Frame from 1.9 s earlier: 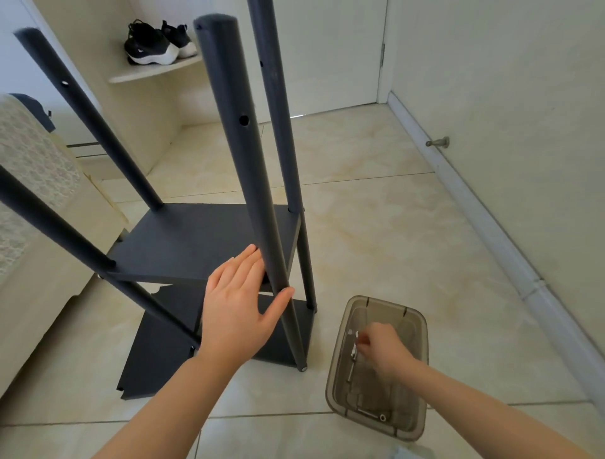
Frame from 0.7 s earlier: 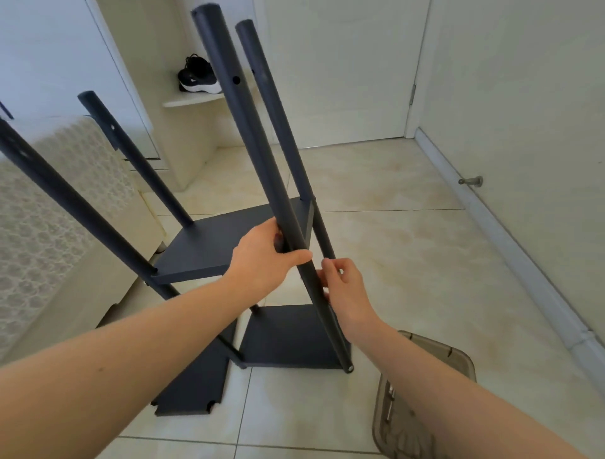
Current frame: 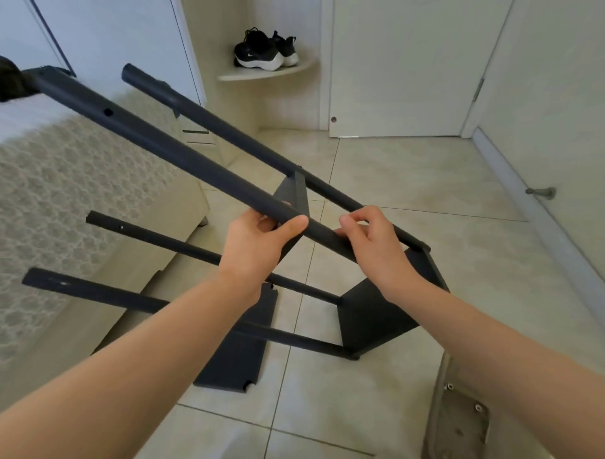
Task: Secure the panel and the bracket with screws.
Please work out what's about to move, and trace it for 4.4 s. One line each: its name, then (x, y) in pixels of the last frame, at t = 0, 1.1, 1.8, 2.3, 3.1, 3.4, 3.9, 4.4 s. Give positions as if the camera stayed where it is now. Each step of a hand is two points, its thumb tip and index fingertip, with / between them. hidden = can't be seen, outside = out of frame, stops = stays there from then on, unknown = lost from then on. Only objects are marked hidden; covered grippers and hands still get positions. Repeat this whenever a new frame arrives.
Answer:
black four-post shelf rack: (282, 237) (239, 327) (234, 333) (237, 334) (234, 355) (233, 359) (234, 371) (235, 372)
left hand: (303, 218)/(290, 206) (239, 334)/(228, 311) (233, 334)/(211, 374) (235, 339)/(251, 293) (236, 395)/(248, 344) (238, 402)/(248, 353) (240, 427)/(246, 374) (241, 433)/(244, 371)
right hand: (343, 215)/(344, 217) (276, 299)/(281, 303) (269, 313)/(276, 319) (267, 312)/(275, 320) (255, 344)/(263, 357) (242, 358)/(244, 363) (244, 386)/(240, 392) (240, 401)/(235, 408)

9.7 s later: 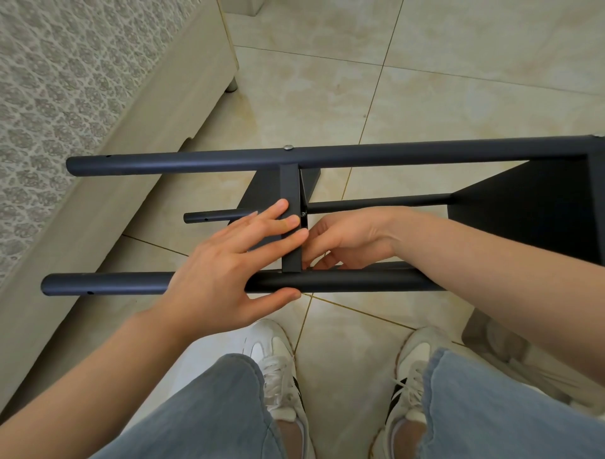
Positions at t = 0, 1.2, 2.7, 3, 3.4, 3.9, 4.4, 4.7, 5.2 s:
black four-post shelf rack: (291, 227) (291, 225) (292, 219) (292, 219) (296, 210) (305, 194) (333, 127) (350, 57) (374, 20)
left hand: (299, 286)/(301, 230) (299, 281)/(302, 226) (251, 270)/(256, 289) (240, 246)/(253, 245) (241, 226)/(239, 223) (245, 188)/(243, 185) (300, 23)/(284, 16) outside outside
right hand: (296, 261)/(291, 269) (295, 263)/(289, 270) (340, 243)/(334, 232) (350, 240)/(340, 231) (384, 224)/(355, 213) (393, 188)/(372, 181) (460, 124)/(442, 98) (491, 89)/(477, 56) (473, 125)/(472, 95)

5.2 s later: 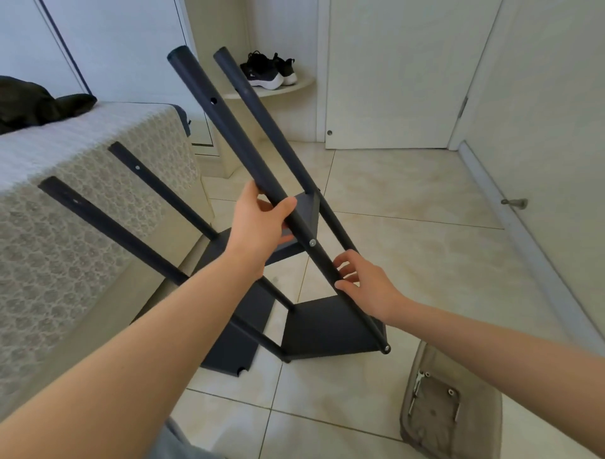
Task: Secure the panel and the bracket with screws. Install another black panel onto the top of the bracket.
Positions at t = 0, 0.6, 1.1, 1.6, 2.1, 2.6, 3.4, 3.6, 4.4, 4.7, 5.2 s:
black four-post shelf rack: (279, 237) (284, 254) (306, 256) (328, 258) (334, 258) (355, 264) (377, 261) stops
black panel with notched corners: (240, 328) (240, 328) (240, 328) (240, 328) (240, 328) (240, 328) (240, 328) (240, 328) (197, 320) (200, 319) (193, 323)
left hand: (291, 197)/(277, 183) (376, 232)/(361, 217) (386, 265)/(385, 253) (278, 279)/(275, 287) (260, 259)/(258, 243) (282, 262)/(280, 246) (226, 290)/(228, 288) (189, 315)/(193, 313) (203, 361)/(195, 348) (210, 360)/(200, 341) (194, 344)/(183, 344)
right hand: (336, 280)/(332, 266) (364, 281)/(374, 267) (395, 282)/(400, 268) (414, 288)/(417, 272) (419, 285)/(423, 270) (446, 296)/(449, 281) (367, 352)/(370, 355) (320, 366)/(321, 372) (240, 377)/(252, 370) (234, 371)/(247, 365) (236, 358)/(244, 362)

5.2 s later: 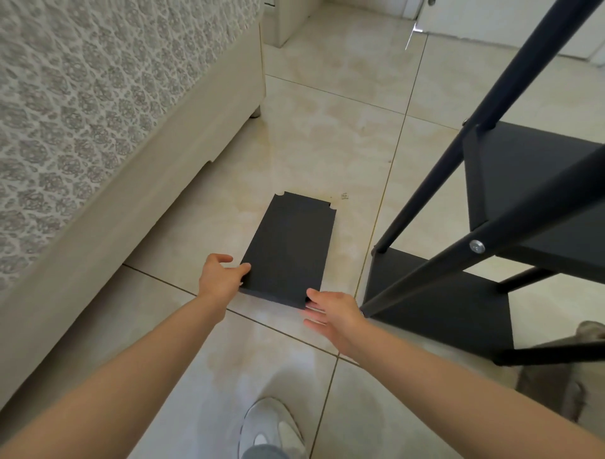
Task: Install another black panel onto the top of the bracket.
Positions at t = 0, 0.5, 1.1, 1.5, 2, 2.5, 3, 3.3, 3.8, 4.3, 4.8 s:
black panel with notched corners: (289, 249) (293, 246) (313, 199) (474, 239) outside hidden hidden hidden hidden hidden outside
left hand: (247, 263)/(231, 259) (254, 266)/(251, 268) (226, 168)/(228, 173) (132, 48)/(140, 79) unknown
right hand: (306, 293)/(311, 298) (321, 277)/(319, 277) (485, 272)/(425, 254) unknown

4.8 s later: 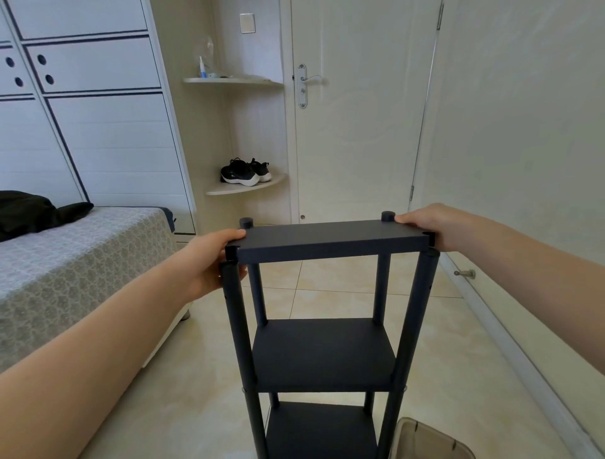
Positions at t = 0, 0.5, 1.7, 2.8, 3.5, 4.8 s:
black panel with notched corners: (327, 238) (330, 240) (332, 234) (321, 226) (326, 233) (323, 236)
left hand: (250, 235)/(246, 246) (251, 233)/(249, 247) (247, 232)/(253, 239) (236, 220)/(240, 227) (245, 234)/(246, 243) (243, 237)/(246, 244)
right hand: (392, 222)/(402, 227) (394, 225)/(400, 228) (400, 214)/(398, 221) (397, 209)/(393, 217) (400, 210)/(399, 217) (387, 205)/(380, 217)

